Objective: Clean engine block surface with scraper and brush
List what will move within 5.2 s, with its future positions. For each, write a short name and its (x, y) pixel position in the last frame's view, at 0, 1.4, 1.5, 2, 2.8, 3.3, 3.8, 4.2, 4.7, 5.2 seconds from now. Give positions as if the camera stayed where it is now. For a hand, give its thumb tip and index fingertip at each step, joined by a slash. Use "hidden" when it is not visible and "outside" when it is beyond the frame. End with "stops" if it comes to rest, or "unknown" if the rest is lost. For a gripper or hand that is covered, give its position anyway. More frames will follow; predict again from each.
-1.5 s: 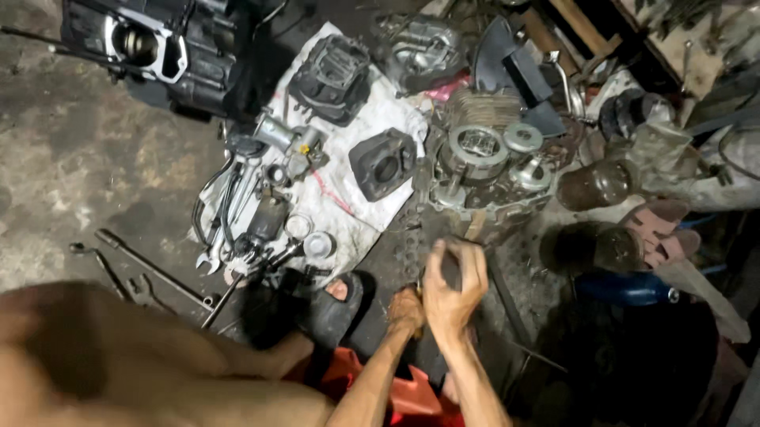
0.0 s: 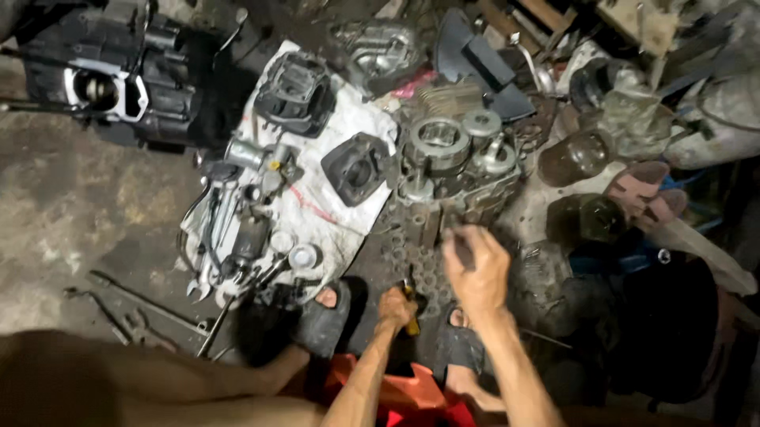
yellow utility knife: (411, 311) (412, 312) (413, 312) (410, 310) (412, 316) (418, 265) (441, 273) (442, 274) (436, 253) (441, 265)
small dark abrasive piece: (463, 251) (482, 171) (449, 185) (463, 269) (447, 283) (434, 306) hidden hidden hidden hidden
left hand: (411, 304)/(406, 298) (415, 302)/(408, 297) (415, 303)/(408, 297) (411, 302)/(402, 300) (411, 301)/(407, 297) (422, 267)/(416, 265) (438, 246)/(441, 243) (428, 231)/(439, 237) (427, 225)/(436, 257) (429, 229)/(437, 258)
right hand: (449, 233)/(451, 235) (418, 190)/(428, 189) (430, 183)/(436, 182) (451, 260)/(456, 245) (436, 274)/(439, 276) (425, 310)/(432, 301) (444, 289)/(444, 259) (435, 273)/(442, 249) (435, 260)/(434, 240) (437, 268)/(441, 248)

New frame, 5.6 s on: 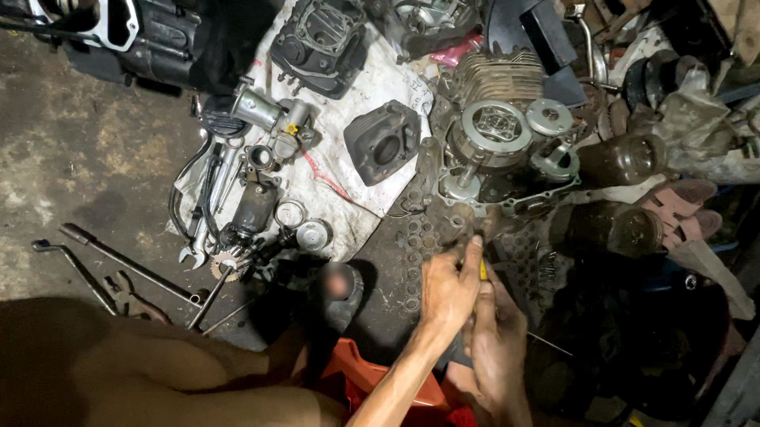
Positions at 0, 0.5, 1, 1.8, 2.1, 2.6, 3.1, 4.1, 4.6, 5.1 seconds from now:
yellow utility knife: (483, 274) (475, 283) (485, 299) (480, 287) (481, 284) (482, 282) (481, 280) (486, 280) stops
left hand: (477, 240)/(476, 274) (466, 240)/(457, 275) (473, 239)/(481, 274) (464, 239)/(460, 273) (466, 238)/(484, 253) (467, 229)/(457, 269) (465, 232)/(462, 263) (466, 222)/(460, 251) (463, 221)/(454, 248) (468, 220)/(463, 248)
right hand: (486, 284)/(476, 259) (467, 289)/(477, 256) (480, 286)/(479, 255) (472, 297)/(482, 260) (470, 290)/(481, 254) (473, 292)/(485, 253) (472, 288)/(485, 254) (476, 290)/(487, 252) (473, 291)/(485, 251) (476, 295)/(492, 256)

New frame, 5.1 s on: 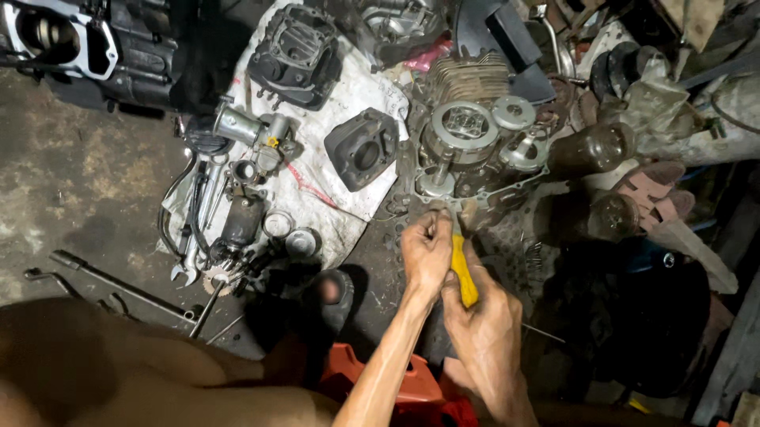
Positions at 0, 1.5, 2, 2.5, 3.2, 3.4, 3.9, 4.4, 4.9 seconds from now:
yellow utility knife: (463, 269) (465, 272) (462, 273) (421, 276) (400, 233) (392, 235) (390, 232) (450, 278) (450, 273)
left hand: (443, 212)/(440, 239) (442, 215)/(437, 244) (435, 224)/(426, 250) (432, 228)/(423, 241) (422, 220)/(422, 224) (426, 222)/(420, 225) (427, 219)/(425, 224) (441, 245)/(446, 243) (441, 237)/(454, 241)
right hand: (453, 281)/(466, 243) (456, 281)/(468, 245) (455, 281)/(460, 244) (435, 277)/(419, 268) (389, 248)/(386, 250) (386, 258)/(384, 256) (377, 253)/(381, 255) (441, 285)/(441, 271) (440, 284)/(442, 264)

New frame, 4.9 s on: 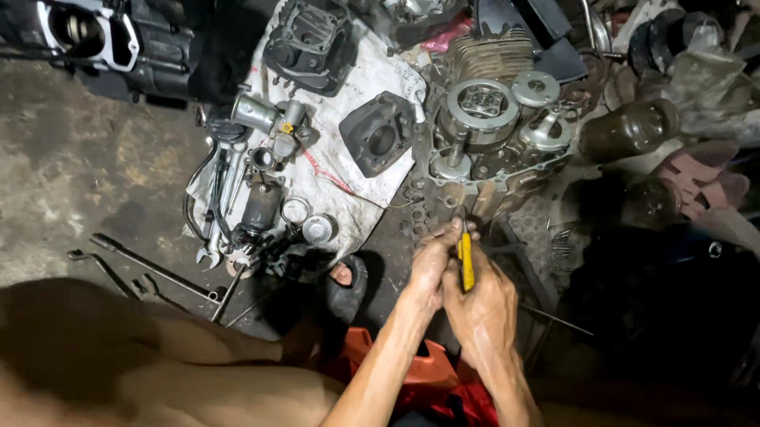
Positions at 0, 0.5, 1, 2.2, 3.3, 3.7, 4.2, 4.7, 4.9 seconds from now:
yellow utility knife: (467, 257) (466, 258) (488, 238) (470, 199) (494, 210) (505, 216) (523, 242) (441, 214) (418, 222)
left hand: (459, 221)/(473, 225) (460, 220)/(474, 226) (458, 220)/(479, 225) (443, 229)/(454, 235) (439, 228)/(450, 233) (461, 232)/(457, 206) (436, 218)/(440, 225) (441, 213)/(432, 223) (437, 205)/(433, 202)
right hand: (456, 269)/(459, 248) (454, 269)/(469, 237) (475, 255)/(495, 241) (482, 203)/(504, 210) (453, 196)/(470, 205) (498, 228)/(517, 230) (519, 260)/(508, 221) (439, 301)/(462, 252) (454, 309)/(460, 284)

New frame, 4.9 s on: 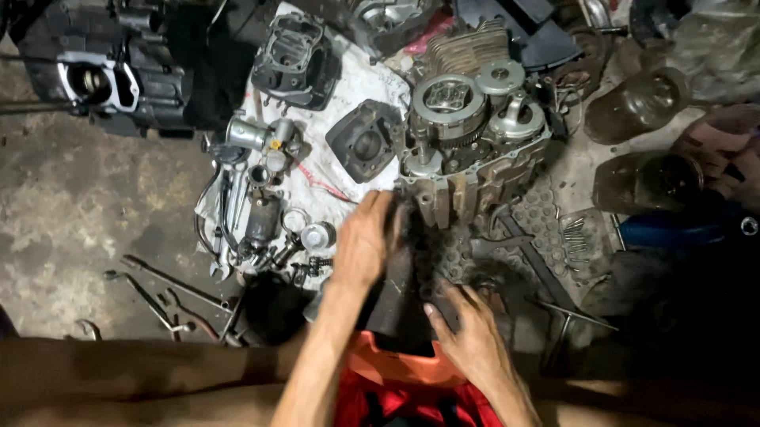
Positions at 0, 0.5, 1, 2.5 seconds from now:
yellow utility knife: (385, 224) (333, 247) (339, 261) (344, 249)
right hand: (430, 308)/(438, 283) (394, 316)/(395, 295) (391, 317)/(394, 303) (393, 317)/(396, 308)

